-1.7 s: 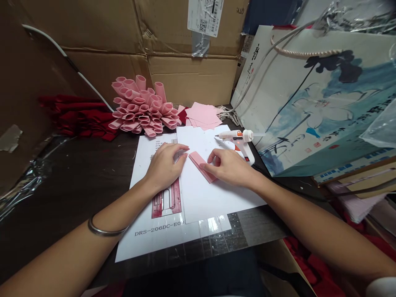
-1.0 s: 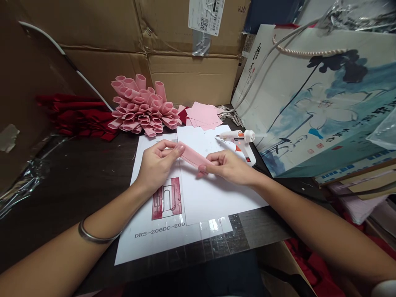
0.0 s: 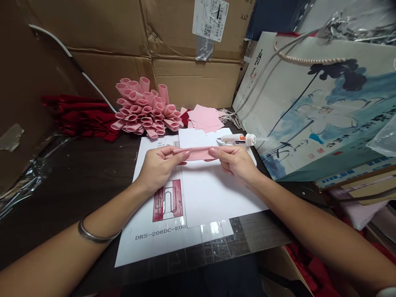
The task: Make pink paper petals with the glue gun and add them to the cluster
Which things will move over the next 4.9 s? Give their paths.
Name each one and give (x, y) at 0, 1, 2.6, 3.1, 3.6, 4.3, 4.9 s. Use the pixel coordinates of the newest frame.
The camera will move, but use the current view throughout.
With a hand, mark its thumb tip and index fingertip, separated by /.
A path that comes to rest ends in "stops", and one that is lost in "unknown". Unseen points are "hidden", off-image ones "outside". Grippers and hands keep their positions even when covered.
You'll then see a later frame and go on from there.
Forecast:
folded pink paper petal: (197, 154) (199, 154) (192, 169) (195, 159) (194, 160) (195, 158) (194, 156)
right hand: (209, 149)/(209, 159) (212, 148)/(213, 154) (203, 161)/(202, 164) (206, 154)/(206, 158) (206, 155)/(203, 159) (206, 154)/(207, 159) (206, 154)/(207, 158)

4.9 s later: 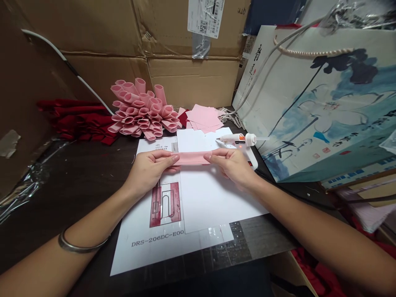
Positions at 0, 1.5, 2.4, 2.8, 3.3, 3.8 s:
folded pink paper petal: (192, 158) (188, 171) stops
white hot glue gun: (241, 142) (241, 143) (229, 159) (227, 159) stops
left hand: (181, 157)/(179, 158) (196, 174)/(199, 169) (192, 171)/(194, 172) (196, 174)/(197, 173) stops
right hand: (204, 156)/(205, 160) (234, 150)/(236, 150) (225, 168)/(227, 170) (223, 169)/(225, 170) (223, 169)/(228, 171) (223, 166)/(234, 170)

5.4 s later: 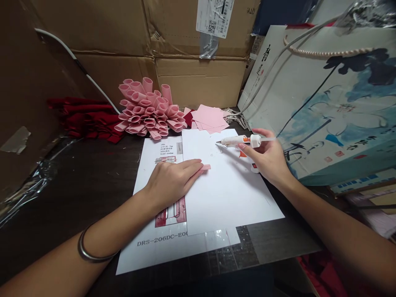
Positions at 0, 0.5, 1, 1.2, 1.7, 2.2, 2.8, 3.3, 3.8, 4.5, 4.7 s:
folded pink paper petal: (198, 169) (204, 168) (206, 172) (207, 175) (208, 175) (209, 179) (211, 178) (203, 157) (209, 155) (206, 155) (204, 161)
left hand: (204, 172)/(206, 167) (199, 173)/(207, 163) (199, 180)/(211, 172) (200, 180)/(214, 175) (200, 181)/(211, 181) (201, 183)/(214, 186) (207, 182)/(212, 185) (200, 181)/(208, 180) (198, 169)/(203, 174) (210, 179)/(207, 190) (208, 178)/(206, 190)
right hand: (241, 146)/(249, 133) (226, 173)/(227, 147) (217, 178)/(210, 177) (216, 182)/(211, 181) (220, 184)/(211, 187) (222, 186)/(214, 191) (222, 187)/(219, 192) (219, 177)/(218, 190) (212, 176)/(215, 185) (211, 175)/(216, 185) (210, 182)/(218, 191)

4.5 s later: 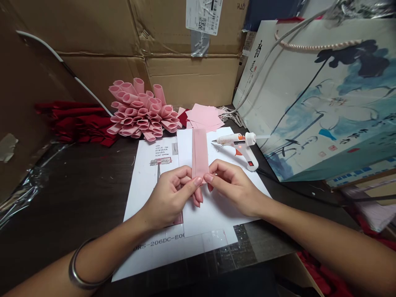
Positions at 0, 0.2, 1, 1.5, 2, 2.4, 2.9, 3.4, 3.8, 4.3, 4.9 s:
folded pink paper petal: (200, 155) (198, 162) (194, 171) (194, 181) (195, 184) (196, 182) (194, 178) (195, 180) (193, 174) (196, 171) (195, 168)
left hand: (204, 179)/(202, 191) (202, 179)/(201, 191) (201, 174)/(196, 184) (197, 170)/(205, 187) (188, 156)/(194, 163) (188, 157)/(192, 164) (184, 157)/(184, 164) (186, 161)/(186, 167) (183, 157)/(185, 158) (184, 155)/(187, 159) (181, 152)/(183, 155)
right hand: (205, 176)/(211, 186) (204, 183)/(213, 191) (195, 191)/(201, 203) (196, 203)/(198, 220) (197, 202)/(202, 217) (199, 199)/(204, 212) (202, 189)/(208, 203) (201, 188)/(208, 208) (201, 179)/(205, 201) (205, 176)/(216, 200) (204, 173)/(209, 190)

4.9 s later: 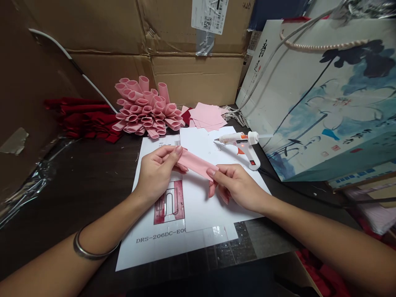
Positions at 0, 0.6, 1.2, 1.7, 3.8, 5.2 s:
folded pink paper petal: (197, 165) (200, 167) (199, 168) (200, 165) hidden (134, 74)
right hand: (206, 169)/(210, 186) (204, 178)/(209, 200) (211, 166)/(215, 194) (214, 167)/(219, 183) (223, 162)/(219, 180) (205, 219)/(220, 221)

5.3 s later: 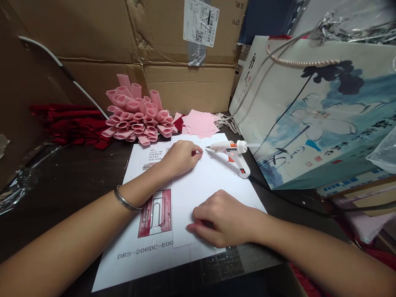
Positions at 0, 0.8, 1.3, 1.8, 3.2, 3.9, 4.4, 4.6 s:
pink paper square: (200, 123) (200, 123) (204, 122) (210, 111) (189, 181) (192, 179) (189, 186) (190, 185)
left hand: (201, 155)/(204, 157) (203, 156)/(201, 161) (196, 131)/(197, 136) (200, 105)/(201, 104) (178, 172)/(179, 176) (185, 171)/(186, 166) (180, 170)/(181, 164) (180, 168)/(181, 165)
right hand: (192, 231)/(208, 232) (192, 227)/(208, 228) (192, 224)/(205, 225) (191, 230)/(205, 226) (198, 205)/(194, 197) (199, 192)/(193, 182) (204, 192)/(192, 187) (207, 185)/(197, 174)

